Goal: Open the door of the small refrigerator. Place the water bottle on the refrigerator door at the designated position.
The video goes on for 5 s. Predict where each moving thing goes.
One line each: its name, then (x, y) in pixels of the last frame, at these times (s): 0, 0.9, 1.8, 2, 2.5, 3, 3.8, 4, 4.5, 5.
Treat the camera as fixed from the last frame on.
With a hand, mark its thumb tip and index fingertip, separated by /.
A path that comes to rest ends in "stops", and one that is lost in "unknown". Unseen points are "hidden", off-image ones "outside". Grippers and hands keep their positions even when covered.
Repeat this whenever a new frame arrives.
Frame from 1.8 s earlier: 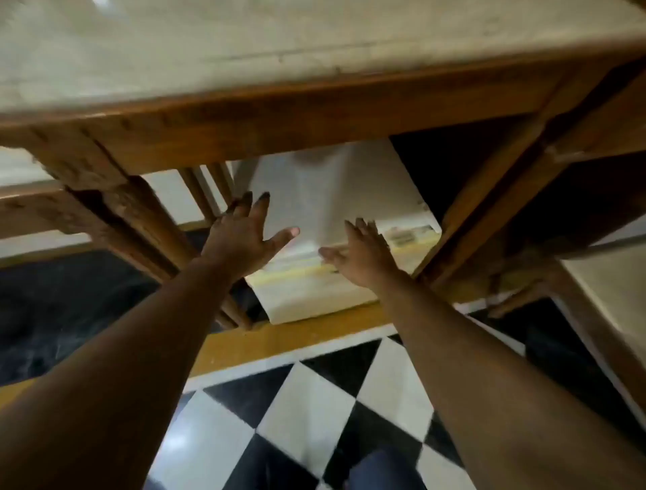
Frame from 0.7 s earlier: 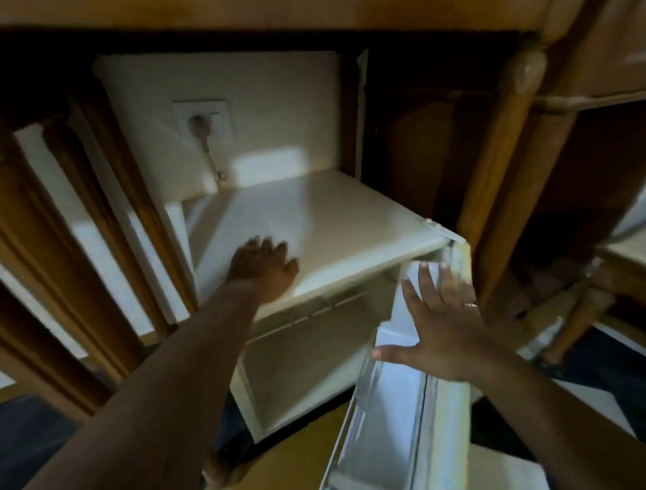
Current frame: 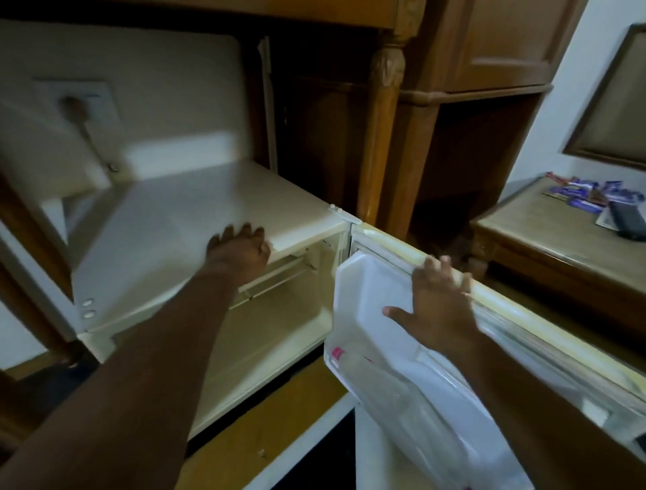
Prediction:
white mini refrigerator door: (469, 379) (454, 328) stops
clear water bottle with pink cap: (367, 382) (370, 361) (364, 331) (359, 335) (366, 330) stops
clear water bottle with pink cap: (434, 445) hidden hidden hidden (441, 415) (432, 379) (383, 358) (394, 350) (389, 345) (388, 339)
left hand: (263, 244)/(260, 228) (292, 229)/(282, 211) stops
right hand: (380, 304)/(411, 266) (362, 369)/(374, 366) (339, 331)/(371, 315) (347, 320)/(369, 319) (432, 421)/(451, 403) (432, 369)/(441, 371) (368, 359)/(373, 336) (376, 339)/(390, 337) (384, 318)/(401, 334) (379, 325)/(413, 313)

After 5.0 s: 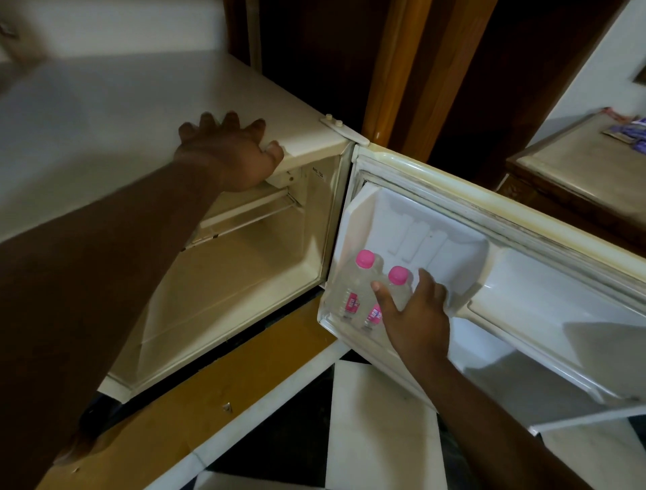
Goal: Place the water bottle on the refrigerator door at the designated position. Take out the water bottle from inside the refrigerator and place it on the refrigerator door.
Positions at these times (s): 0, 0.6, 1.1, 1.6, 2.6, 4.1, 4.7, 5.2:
white mini refrigerator door: (485, 298) (485, 298) (485, 298) (485, 298) (485, 298) (485, 298) (484, 291) (421, 305)
clear water bottle with pink cap: (188, 235) (188, 235) (178, 253) (168, 271) (321, 299) (418, 320) stops
left hand: (275, 143)/(256, 119) (274, 144)/(258, 119) (274, 145)/(259, 119) (274, 145)/(258, 119) (280, 147)/(259, 122) (278, 145)/(257, 121) (282, 145)/(260, 123) (279, 149)/(241, 134)
right hand: (377, 284)/(420, 271) (249, 266)/(277, 251) (156, 233)/(178, 220) (135, 271)/(170, 258) (310, 295)/(322, 288) (423, 333)/(434, 340) (527, 228)/(574, 203) (498, 296)/(536, 237)

